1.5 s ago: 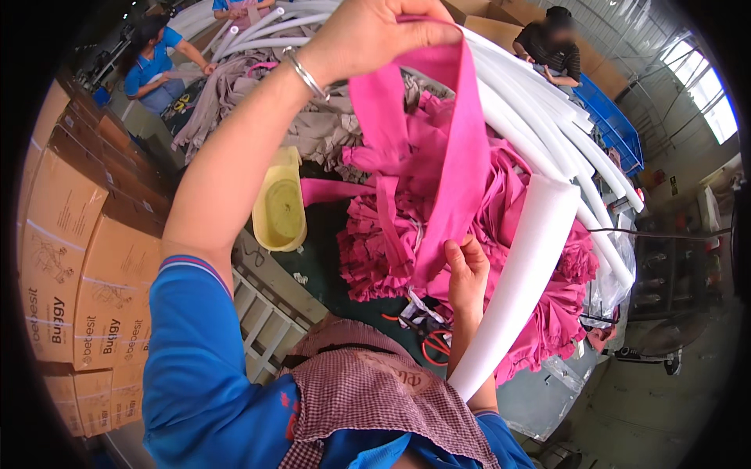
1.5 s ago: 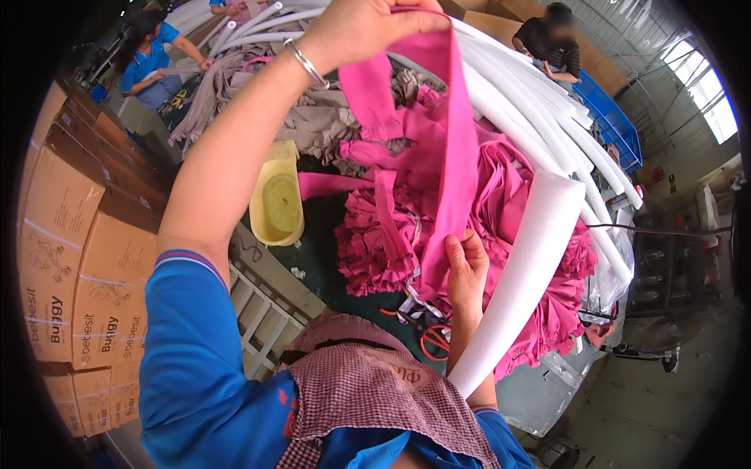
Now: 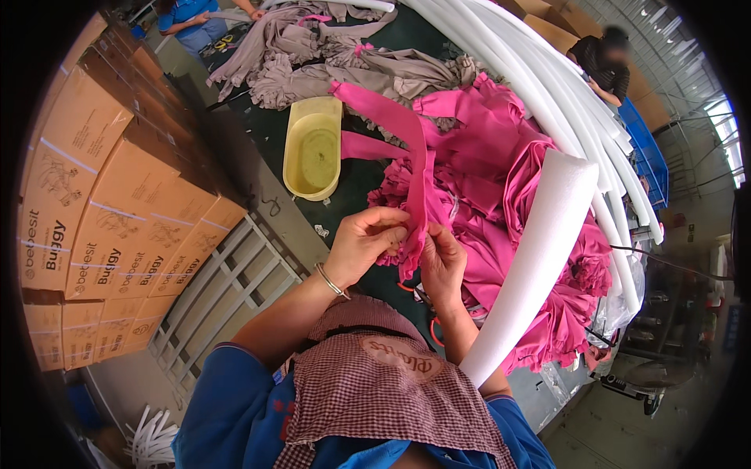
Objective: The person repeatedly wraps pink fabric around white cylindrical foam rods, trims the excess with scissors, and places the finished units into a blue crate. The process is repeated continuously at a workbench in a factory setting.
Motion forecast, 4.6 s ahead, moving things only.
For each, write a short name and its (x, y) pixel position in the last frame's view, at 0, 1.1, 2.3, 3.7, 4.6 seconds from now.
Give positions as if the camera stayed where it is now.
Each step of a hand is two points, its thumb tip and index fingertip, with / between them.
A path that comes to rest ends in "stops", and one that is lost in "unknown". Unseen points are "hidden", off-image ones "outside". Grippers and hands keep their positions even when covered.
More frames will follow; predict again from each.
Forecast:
pink fabric sleeve: (417, 158) (414, 167) (412, 167) (403, 148) (398, 151)
white foam rod: (534, 270) (534, 263) (493, 256) (462, 260) (427, 284)
left hand: (404, 235)/(410, 224) (405, 232)/(402, 224) (419, 249)/(431, 241) (395, 193)/(394, 189) (396, 202)/(399, 201)
right hand: (417, 234)/(415, 227) (416, 231)/(418, 235) (413, 236)/(420, 236) (452, 300)/(474, 215) (414, 236)/(418, 206)

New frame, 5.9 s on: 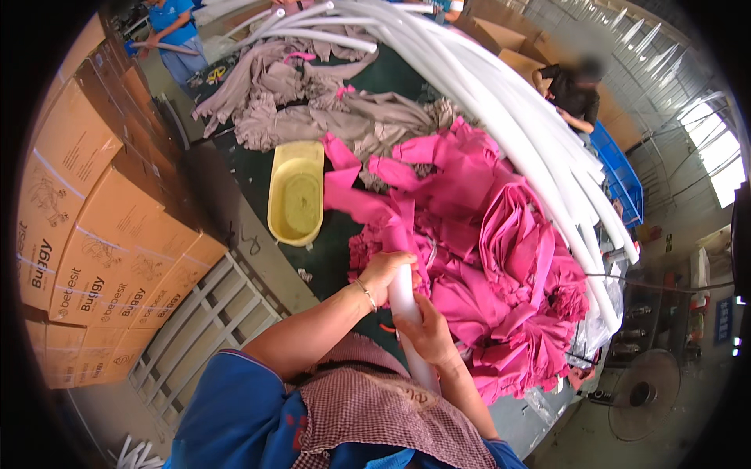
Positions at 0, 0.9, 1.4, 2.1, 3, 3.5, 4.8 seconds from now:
pink fabric sleeve: (381, 213) (413, 222) (407, 242) (399, 237) (403, 251) (416, 238) (422, 229)
white foam rod: (410, 322) (419, 339) (407, 335) (404, 329) (414, 324) (424, 316) (420, 278)
left hand: (410, 248)/(411, 253) (435, 271)/(435, 271) (426, 273)/(425, 280) (415, 271)/(418, 280) (417, 228)/(416, 233) (432, 217)/(433, 224) (443, 215)/(447, 218)
right hand: (395, 320)/(407, 295) (405, 304)/(420, 293) (395, 317)/(407, 312) (390, 305)/(401, 298) (394, 319)/(396, 319) (404, 301)/(419, 285) (417, 280)/(439, 268)

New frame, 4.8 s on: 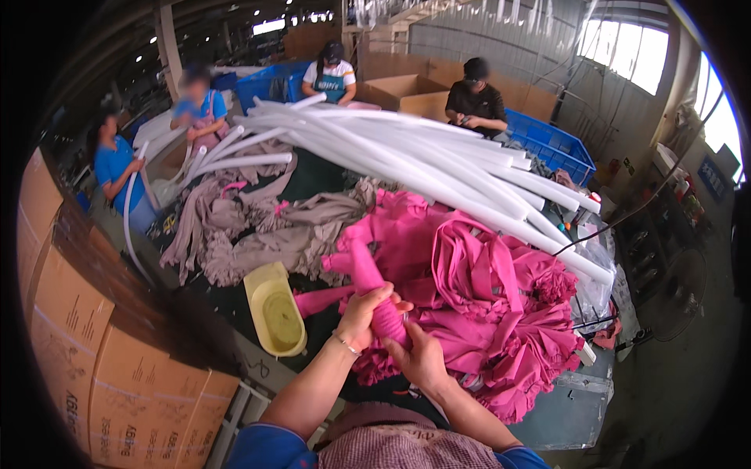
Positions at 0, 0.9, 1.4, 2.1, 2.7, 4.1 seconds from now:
pink fabric sleeve: (379, 301) (369, 336) (365, 356) (380, 378) (381, 362) (368, 396)
white foam rod: (397, 340) (411, 385) (401, 385) (410, 404) (414, 398) (400, 412)
orange and yellow handled scissors: (406, 210) hidden hidden hidden hidden (417, 390)
left hand: (390, 282)/(396, 282) (357, 290)/(364, 293) (324, 324)/(340, 317) (395, 372)/(379, 357) (367, 332)/(376, 329) (362, 372)/(357, 366)
right hand: (394, 343)/(410, 325) (401, 396)/(409, 382) (374, 377)/(380, 356) (392, 400)/(385, 364) (367, 380)/(369, 361) (430, 410)/(432, 396)

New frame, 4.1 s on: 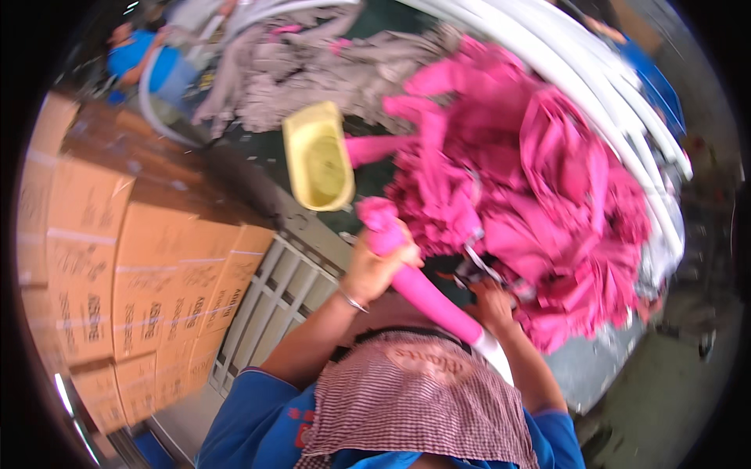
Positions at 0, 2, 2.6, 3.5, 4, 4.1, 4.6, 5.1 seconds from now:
pink fabric sleeve: (413, 281) (446, 331) (478, 315) (386, 265) (389, 243) (392, 241) (373, 176) (370, 109)
white foam rod: (446, 311) (467, 354) (477, 358) (413, 306) (411, 281) (414, 281) (414, 261) (420, 224)
orange and yellow handled scissors: (464, 280) (496, 361) (524, 320) (436, 260) hidden hidden hidden hidden
left hand: (413, 250)/(409, 240) (459, 349)/(467, 316) (487, 348)/(491, 324) (399, 284)/(408, 272) (369, 169)/(371, 154) (370, 146)/(368, 151) (323, 42)/(317, 58) (361, 21)/(353, 27)
right hand: (468, 305)/(474, 289) (570, 398)/(562, 337) (637, 247)/(576, 251) (432, 266)/(435, 250) (401, 298)/(411, 274) (399, 293)/(405, 276) (396, 291)/(402, 275) (405, 260)/(407, 238)

